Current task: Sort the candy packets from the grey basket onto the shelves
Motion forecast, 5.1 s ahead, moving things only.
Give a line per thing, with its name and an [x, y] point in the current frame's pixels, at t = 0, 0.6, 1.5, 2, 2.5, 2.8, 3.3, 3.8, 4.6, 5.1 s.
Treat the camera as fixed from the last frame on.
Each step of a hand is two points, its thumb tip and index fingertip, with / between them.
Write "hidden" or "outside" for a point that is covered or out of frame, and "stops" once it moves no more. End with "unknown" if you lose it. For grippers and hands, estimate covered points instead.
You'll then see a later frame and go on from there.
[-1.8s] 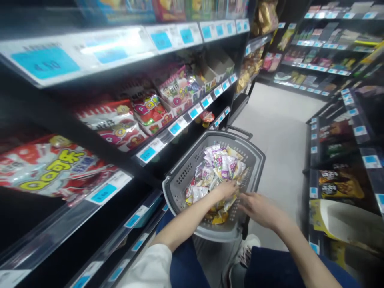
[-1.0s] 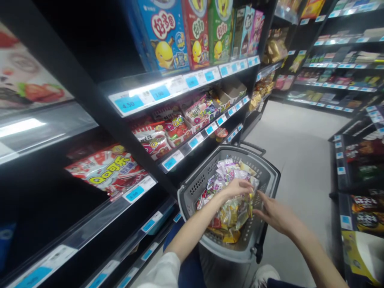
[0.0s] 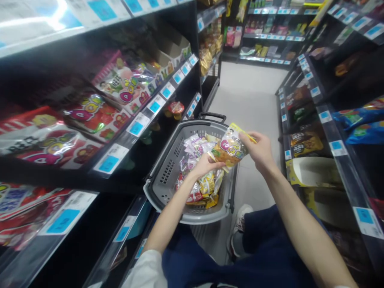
yellow pineapple QQ candy packet: [231, 146] [236, 150] [239, 153] [241, 153] [238, 149] [243, 153] stops
left hand: [226, 165]/[226, 159] [234, 172]/[229, 166] [236, 174]/[236, 174] [236, 172]/[238, 177] [231, 167]/[230, 169] [232, 173]/[237, 173] [231, 174]/[238, 172] stops
right hand: [238, 133]/[239, 139] [249, 132]/[247, 138] [245, 135]/[245, 139] [248, 133]/[247, 139] unknown

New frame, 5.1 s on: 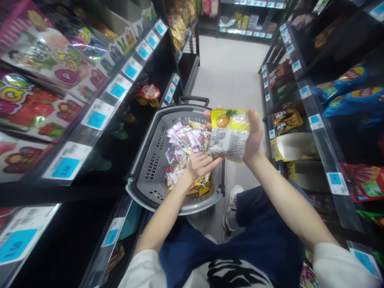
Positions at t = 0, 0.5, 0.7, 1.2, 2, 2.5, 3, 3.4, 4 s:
yellow pineapple QQ candy packet: [229, 134] [229, 134] [229, 134] [229, 133] [227, 134] [228, 135] [220, 129] stops
left hand: [217, 160]/[224, 158] [216, 160]/[223, 158] [217, 160]/[224, 158] [217, 159]/[224, 158] [216, 159]/[222, 156] [219, 159]/[221, 159] [216, 152]/[219, 160] [217, 148]/[218, 163] [212, 146]/[209, 156]
right hand: [252, 107]/[229, 112] [253, 109]/[232, 110] [249, 109]/[231, 107] [252, 104]/[234, 105] [246, 104]/[226, 104] [247, 104]/[225, 106] [234, 109]/[232, 106] [234, 114]/[238, 112] [235, 111]/[235, 113]

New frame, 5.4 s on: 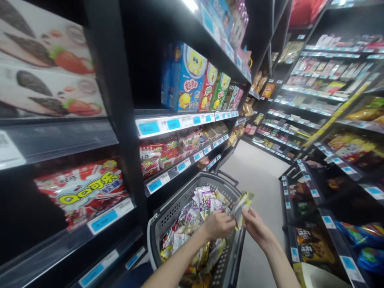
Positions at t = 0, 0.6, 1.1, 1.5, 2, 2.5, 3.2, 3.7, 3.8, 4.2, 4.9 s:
yellow pineapple QQ candy packet: [241, 210] [226, 150] [214, 131] [210, 131] hidden hidden [212, 131] [207, 133] hidden hidden hidden
left hand: [232, 224]/[231, 224] [213, 214]/[212, 216] [213, 222]/[212, 221] [215, 219]/[214, 219] [218, 224]/[216, 225] [219, 223]/[217, 224] [214, 218]/[212, 218] [215, 221]/[213, 221] [215, 221]/[212, 220] [210, 214]/[210, 217] [206, 214]/[206, 217]
right hand: [241, 209]/[237, 202] [223, 153]/[229, 147] [211, 128]/[220, 121] [205, 131]/[214, 126] [205, 134]/[205, 134] [206, 134]/[204, 134] [216, 134]/[211, 130] [209, 132]/[209, 130] [200, 129]/[202, 127] [202, 126]/[203, 126] [232, 202]/[224, 196]

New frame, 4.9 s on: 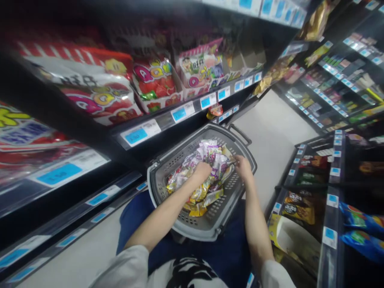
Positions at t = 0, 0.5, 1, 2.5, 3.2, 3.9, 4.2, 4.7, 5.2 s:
yellow pineapple QQ candy packet: hidden hidden hidden [234, 163] [216, 164] [213, 162] [214, 162] [211, 161] [210, 161]
left hand: [207, 171]/[207, 174] [213, 174]/[210, 174] [212, 177]/[211, 177] [225, 167]/[226, 144] [209, 141]/[211, 148] [207, 140]/[208, 150] [208, 139]/[209, 149] [201, 137]/[206, 145] [202, 138]/[209, 143]
right hand: [238, 165]/[231, 157] [231, 179]/[228, 175] unknown

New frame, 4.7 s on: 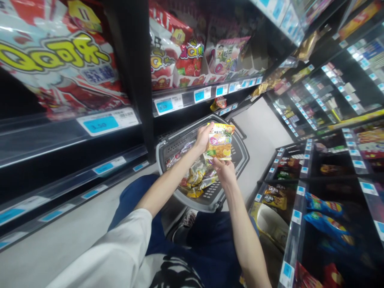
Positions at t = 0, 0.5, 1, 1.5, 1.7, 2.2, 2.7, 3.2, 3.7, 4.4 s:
left hand: [215, 120]/[216, 129] [215, 121]/[218, 127] [217, 121]/[220, 126] [211, 116]/[217, 122] [209, 117]/[215, 121] [208, 117]/[214, 122] [215, 127]/[213, 135] [216, 122]/[224, 128] [207, 120]/[221, 122] [203, 121]/[215, 125]
right hand: [213, 158]/[218, 155] [213, 159]/[216, 155] [213, 159]/[218, 156] [223, 154]/[221, 157] [223, 154]/[220, 157] [222, 153]/[219, 157] [229, 153]/[226, 157] [224, 158]/[222, 156] [211, 162]/[207, 163] [206, 163]/[204, 167]

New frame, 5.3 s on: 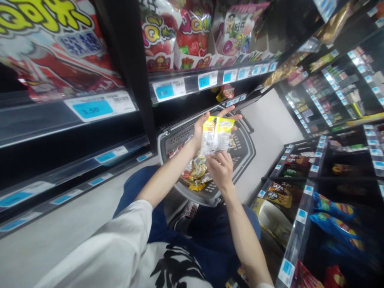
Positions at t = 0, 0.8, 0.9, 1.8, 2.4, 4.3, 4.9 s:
yellow pineapple QQ candy packet: [217, 136] [218, 136] [220, 137] [219, 140] [218, 140] [226, 131] [296, 36]
left hand: [205, 112]/[219, 116] [215, 112]/[232, 115] [221, 117]/[235, 117] [212, 119]/[230, 122] [214, 117]/[232, 117] [225, 124]/[222, 129] [290, 37]/[296, 36]
right hand: [208, 157]/[206, 162] [214, 152]/[217, 151] [215, 150]/[220, 151] [219, 151]/[216, 151] [218, 151]/[215, 151] [242, 130]/[232, 129] [233, 134]/[228, 134]

